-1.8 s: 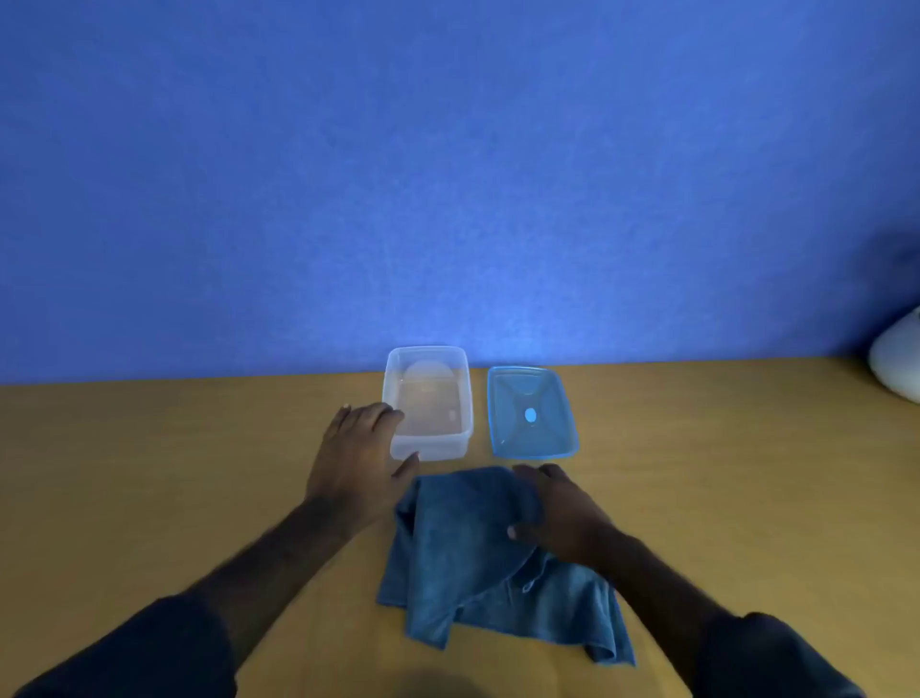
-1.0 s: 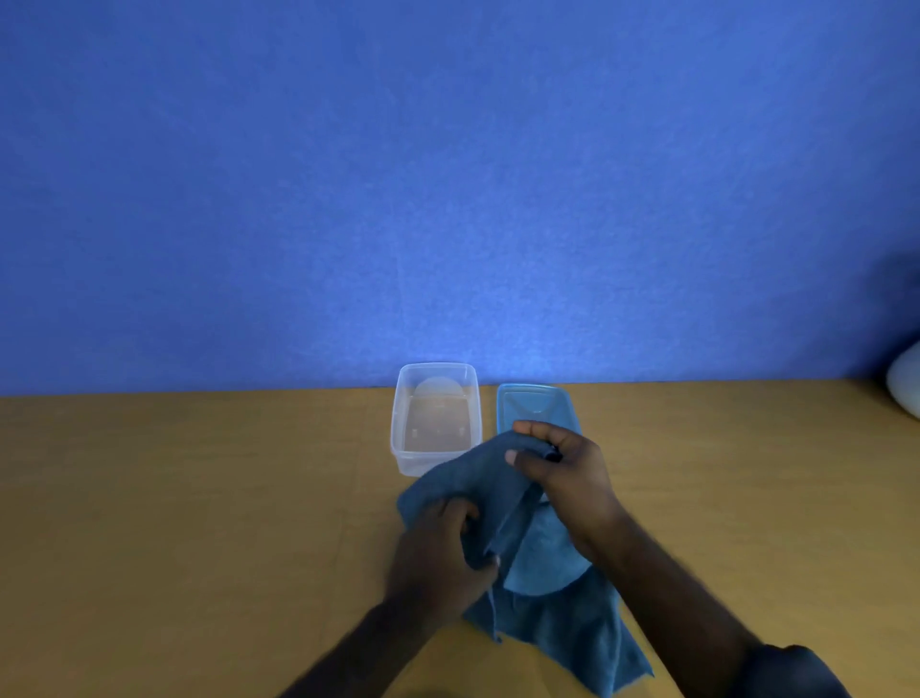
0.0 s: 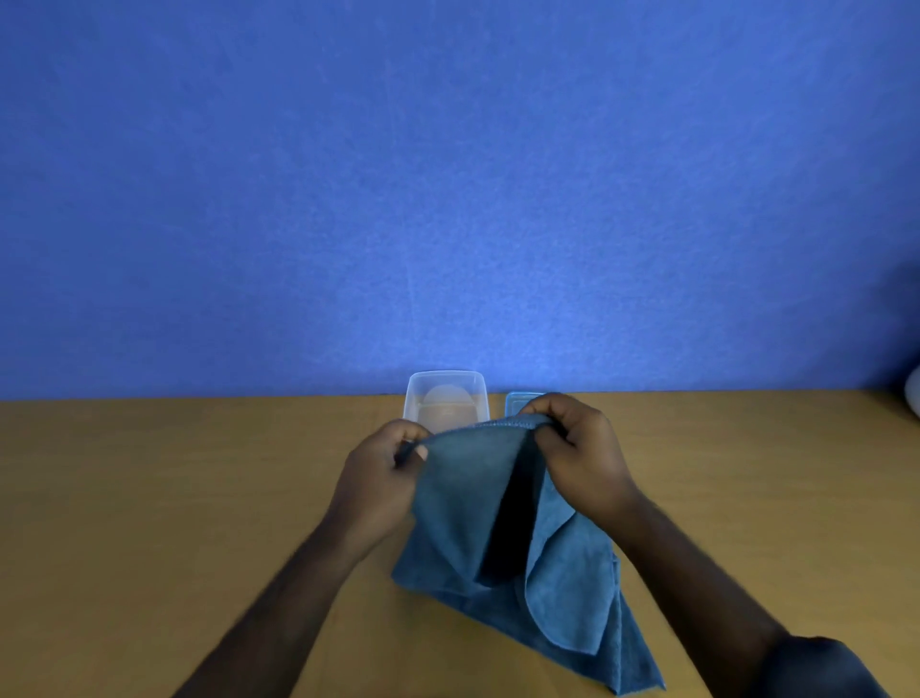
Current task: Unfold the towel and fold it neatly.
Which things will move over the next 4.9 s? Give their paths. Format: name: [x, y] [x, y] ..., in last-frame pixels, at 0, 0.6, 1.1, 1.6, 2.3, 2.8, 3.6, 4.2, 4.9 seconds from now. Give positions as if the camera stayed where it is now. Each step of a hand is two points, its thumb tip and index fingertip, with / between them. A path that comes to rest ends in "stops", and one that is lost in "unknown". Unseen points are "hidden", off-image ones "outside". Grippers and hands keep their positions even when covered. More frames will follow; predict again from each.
blue towel: [517, 540] [488, 519] [435, 480] [427, 445] [441, 454] [480, 462] [491, 486] [470, 489] [377, 399]
left hand: [421, 450]/[436, 451] [476, 407]/[441, 353] [413, 371]/[405, 384] [358, 350]/[358, 352] [371, 360]/[356, 328] [433, 376]/[436, 351] [451, 363]/[470, 363] [433, 363]/[456, 367] [300, 244]/[315, 258]
right hand: [545, 432]/[521, 423] [512, 411]/[507, 426] [491, 467]/[495, 450] [513, 424]/[534, 449] [540, 369]/[529, 337] [553, 406]/[519, 378] [462, 359]/[481, 379] [444, 363]/[467, 382] [515, 397]/[539, 402]

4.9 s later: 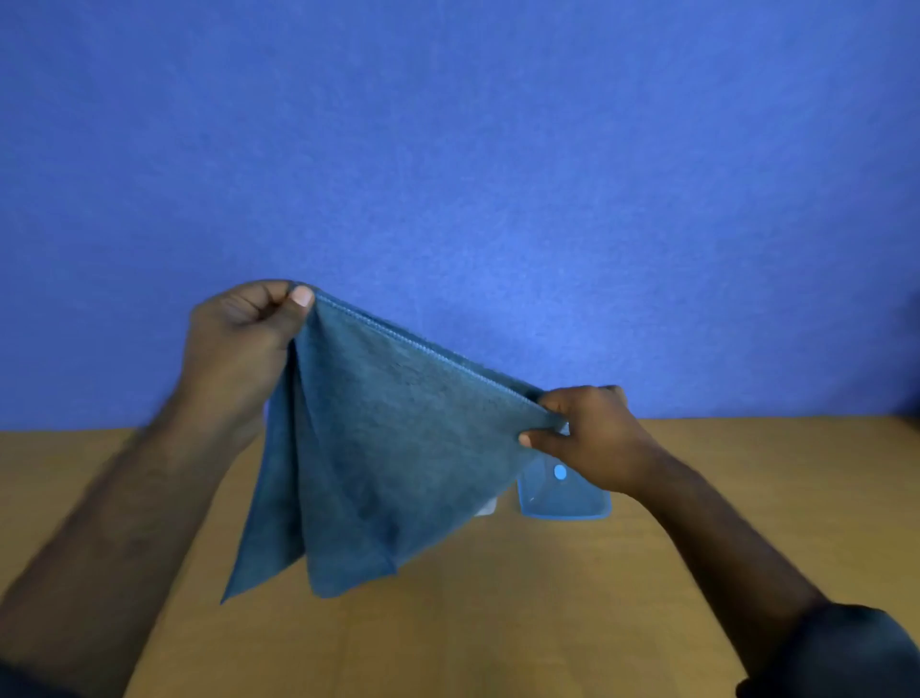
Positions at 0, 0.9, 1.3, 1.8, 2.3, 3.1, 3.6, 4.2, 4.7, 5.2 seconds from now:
blue towel: [381, 439] [435, 449] [481, 431] [488, 598] [474, 581] [383, 465] [440, 461] [471, 510] [465, 545] [463, 524]
left hand: [306, 287]/[320, 301] [287, 326]/[306, 342] [328, 345]/[348, 362] [350, 564]/[365, 577] [510, 519]/[500, 504] [312, 293]/[317, 299] [299, 388]/[308, 393] [461, 457]/[472, 454] [457, 460]/[468, 448] [439, 445]/[457, 451]
right hand: [521, 433]/[546, 439] [566, 359]/[574, 321] [622, 354]/[625, 345] [578, 525]/[575, 517] [484, 498]/[491, 475] [553, 523]/[552, 512] [603, 407]/[592, 426] [494, 458]/[483, 467] [483, 478]/[465, 441] [473, 476]/[467, 450]

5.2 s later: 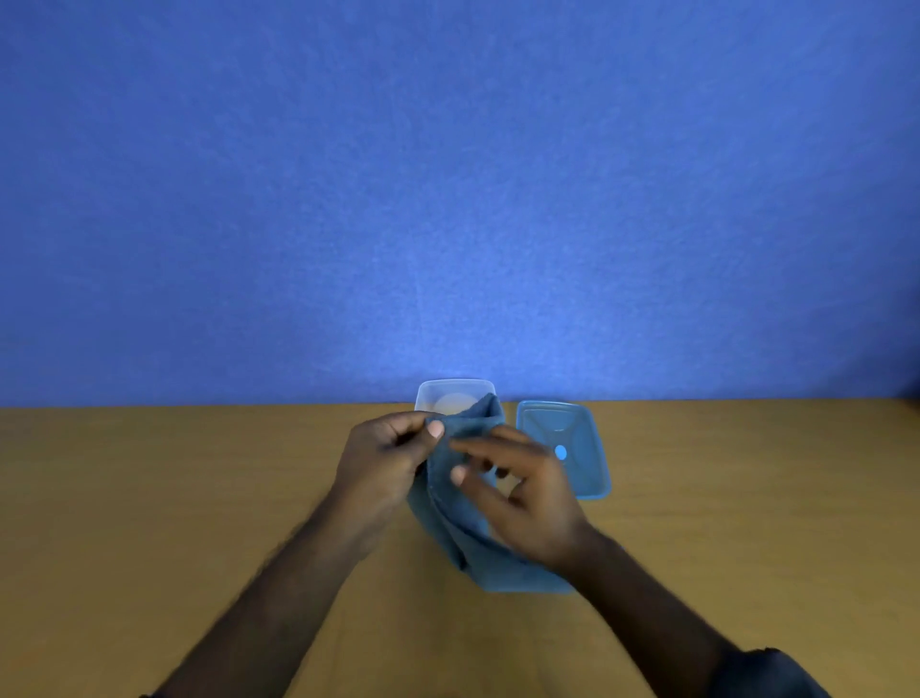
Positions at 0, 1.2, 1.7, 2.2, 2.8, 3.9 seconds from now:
blue towel: [460, 504] [458, 524] [429, 543] [400, 565] [402, 536] [366, 502]
left hand: [436, 424]/[454, 430] [445, 467]/[443, 404] [424, 434]/[415, 439] [404, 437]/[390, 454] [331, 429]/[323, 446] [313, 395]/[305, 408]
right hand: [470, 456]/[464, 429] [435, 442]/[437, 433] [505, 473]/[524, 469] [487, 521]/[494, 512] [526, 519]/[508, 491] [504, 537]/[491, 537]

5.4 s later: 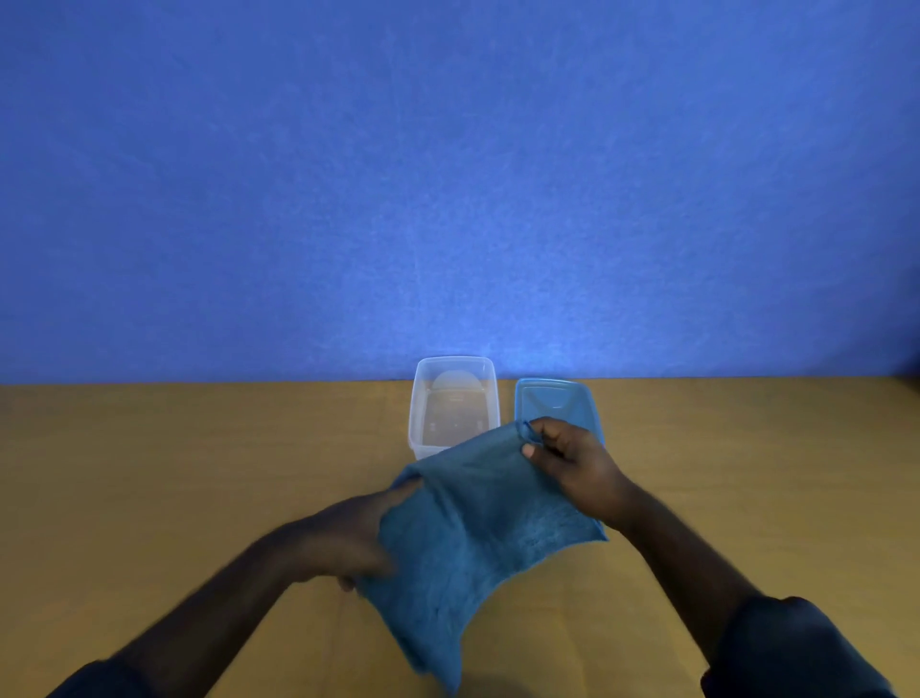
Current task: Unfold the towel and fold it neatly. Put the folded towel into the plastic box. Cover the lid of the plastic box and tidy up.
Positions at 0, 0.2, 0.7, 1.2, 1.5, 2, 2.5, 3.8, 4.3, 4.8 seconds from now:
blue towel: [471, 525] [442, 500] [436, 471] [439, 435] [464, 378] [465, 404] [453, 385] [458, 428] [465, 420] [474, 416]
left hand: [393, 568]/[440, 468] [413, 537]/[424, 440] [428, 482]/[449, 415] [411, 413]/[478, 363] [437, 349]/[429, 283] [434, 397]/[446, 392] [432, 386]/[408, 344] [443, 449]/[455, 389] [448, 455]/[456, 394] [491, 399]/[481, 380]
right hand: [525, 449]/[520, 450] [489, 485]/[488, 476] [437, 518]/[431, 489] [468, 440]/[466, 381] [486, 403]/[481, 387] [482, 399]/[479, 370] [473, 394]/[483, 361] [461, 421]/[460, 400] [560, 430]/[590, 432] [574, 403]/[582, 393]

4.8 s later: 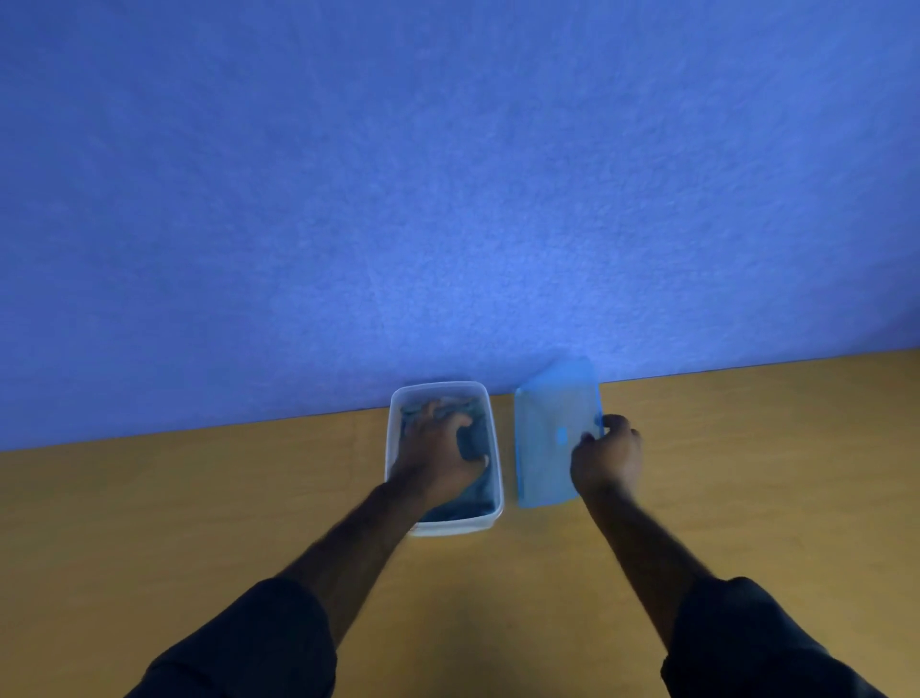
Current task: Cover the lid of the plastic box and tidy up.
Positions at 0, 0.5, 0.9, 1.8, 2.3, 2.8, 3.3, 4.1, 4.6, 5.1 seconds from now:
blue plastic lid: [558, 432] [469, 419] [435, 455] stops
left hand: [490, 452]/[473, 421] [434, 401]/[443, 399] [387, 424]/[402, 429] [391, 420]/[390, 429] [417, 426]/[391, 395] [419, 426]/[397, 394] [419, 425]/[398, 395] [419, 424]/[399, 396] [425, 440]/[393, 404] [430, 515]/[393, 462]
right hand: [592, 438]/[599, 422] [453, 469]/[471, 430] [447, 454]/[491, 420] [452, 440]/[485, 414] [438, 419]/[480, 373] [441, 412]/[478, 377] [476, 374]/[479, 407] [493, 439]/[489, 483] [496, 437]/[496, 478] [496, 487]/[517, 460]

